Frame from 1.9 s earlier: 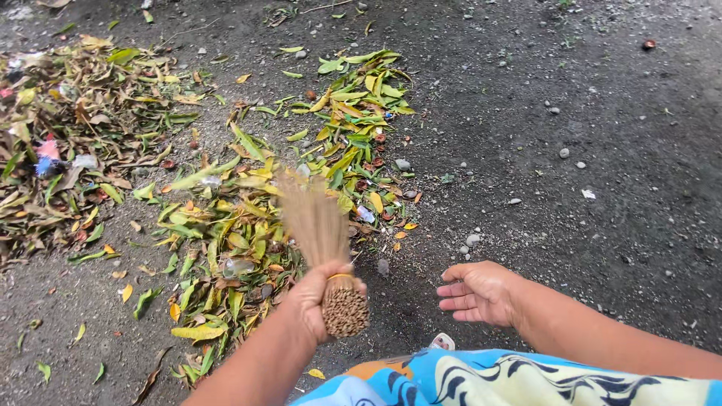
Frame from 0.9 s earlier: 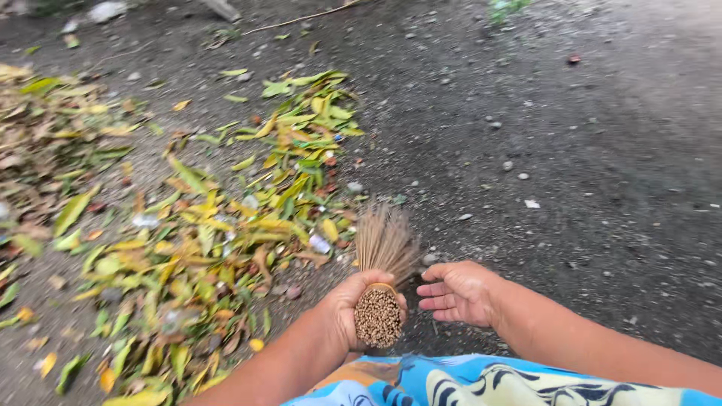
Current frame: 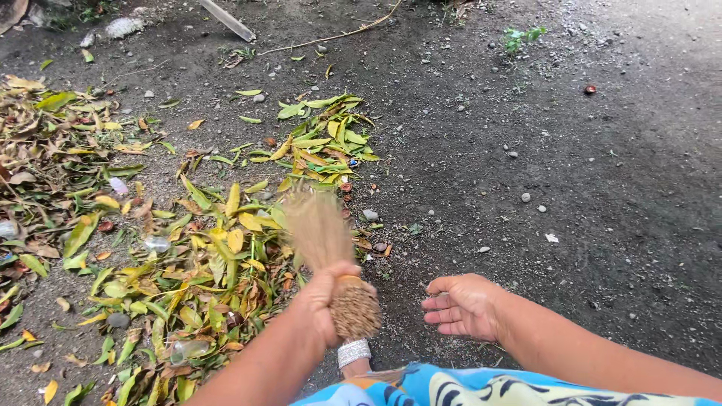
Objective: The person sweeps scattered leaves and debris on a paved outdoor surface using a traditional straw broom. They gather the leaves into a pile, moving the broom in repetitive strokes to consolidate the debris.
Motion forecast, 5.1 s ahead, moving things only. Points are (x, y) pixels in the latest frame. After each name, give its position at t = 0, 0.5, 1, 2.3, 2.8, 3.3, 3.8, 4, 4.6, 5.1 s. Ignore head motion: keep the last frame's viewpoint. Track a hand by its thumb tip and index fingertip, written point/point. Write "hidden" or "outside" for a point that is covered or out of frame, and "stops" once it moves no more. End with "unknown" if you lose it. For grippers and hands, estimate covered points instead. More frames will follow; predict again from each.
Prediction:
straw stick broom: (331, 257) (311, 257) (311, 253) (355, 256) (319, 226) (310, 238) (380, 224) (376, 233) (291, 199) (344, 215)
pile of yellow-green leaves: (212, 259) (208, 242) (210, 252) (228, 244) (234, 235) (223, 244) (218, 243) (218, 243) (208, 225) (211, 224)
left hand: (358, 266)/(364, 277) (315, 254)/(320, 263) (344, 267)/(350, 278) (349, 248)/(351, 260) (345, 235)/(352, 244) (312, 232)/(313, 241) (390, 227)/(398, 241) (375, 227)/(378, 238) (329, 208)/(334, 216) (346, 209)/(347, 219)
right hand: (429, 287)/(426, 295) (435, 284)/(426, 290) (434, 286)/(431, 294) (431, 242)/(427, 250) (433, 239)/(429, 247) (435, 235)/(431, 244) (429, 227)/(426, 237) (429, 224)/(426, 234) (416, 214)/(414, 223) (424, 203)/(421, 212)

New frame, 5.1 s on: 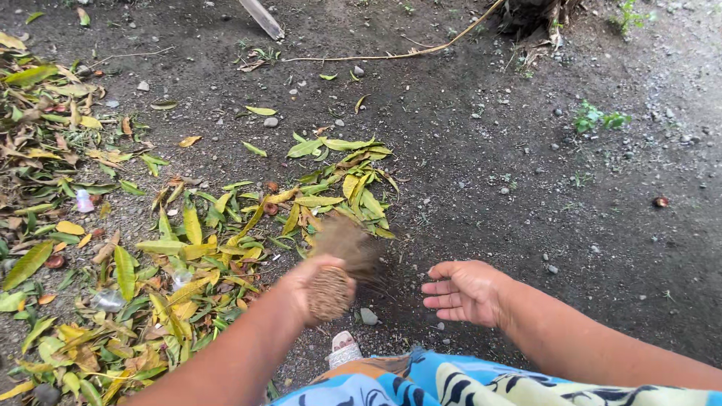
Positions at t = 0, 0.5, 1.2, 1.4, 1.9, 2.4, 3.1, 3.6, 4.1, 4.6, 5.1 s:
straw stick broom: (338, 266) (304, 233) (300, 229) (330, 222) (313, 205) (406, 181) (282, 156) (436, 144) (304, 124) (407, 82) (331, 69)
pile of yellow-green leaves: (169, 288) (193, 275) (195, 266) (202, 257) (188, 237) (233, 186) (214, 203) (231, 186) (234, 169) (233, 143) (243, 138)
left hand: (342, 260)/(341, 271) (334, 249)/(341, 261) (326, 239)/(328, 247) (362, 233)/(368, 243) (322, 195)/(323, 203) (416, 185)/(423, 199) (327, 163)/(327, 168) (439, 145)/(447, 155) (349, 133)/(354, 138) (402, 80)/(405, 88) (353, 70)/(358, 75)
right hand: (433, 272)/(427, 277) (422, 248)/(417, 256) (436, 227)/(432, 233) (437, 225)/(431, 232) (451, 213)/(446, 220) (454, 197)/(448, 207) (449, 167)/(445, 176) (460, 139)/(456, 148) (437, 115)/(435, 127) (454, 95)/(452, 107) (451, 91)/(449, 104)

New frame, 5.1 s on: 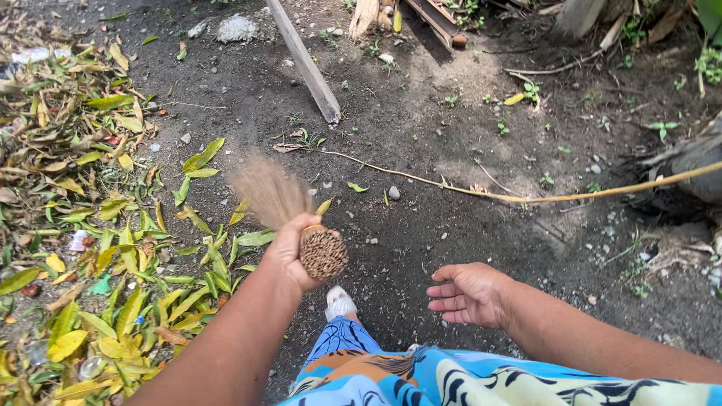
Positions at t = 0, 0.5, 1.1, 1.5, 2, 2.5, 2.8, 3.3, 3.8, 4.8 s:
straw stick broom: (290, 214) (358, 204) (326, 243) (175, 282) (279, 213) (300, 168) (220, 174) (206, 216) (122, 256) (177, 316)
pile of yellow-green leaves: (124, 310) (142, 272) (142, 272) (27, 395) (41, 378) (41, 378) (42, 350) outside stops
left hand: (318, 219)/(324, 225) (353, 189)/(356, 195) (322, 241)/(327, 252) (215, 269)/(216, 275) (286, 216)/(292, 225) (307, 165)/(309, 173) (225, 171)/(224, 178) (202, 221)/(209, 226) (161, 249)/(188, 238) (167, 331)/(219, 332)
right hand: (435, 275)/(433, 282) (459, 263)/(457, 270) (391, 242)/(390, 250) (349, 236)/(350, 244) (330, 215)/(333, 223) (341, 167)/(343, 176) (330, 159)/(333, 168) (260, 192)/(267, 200) (162, 231)/(192, 247) (143, 297)/(177, 303)

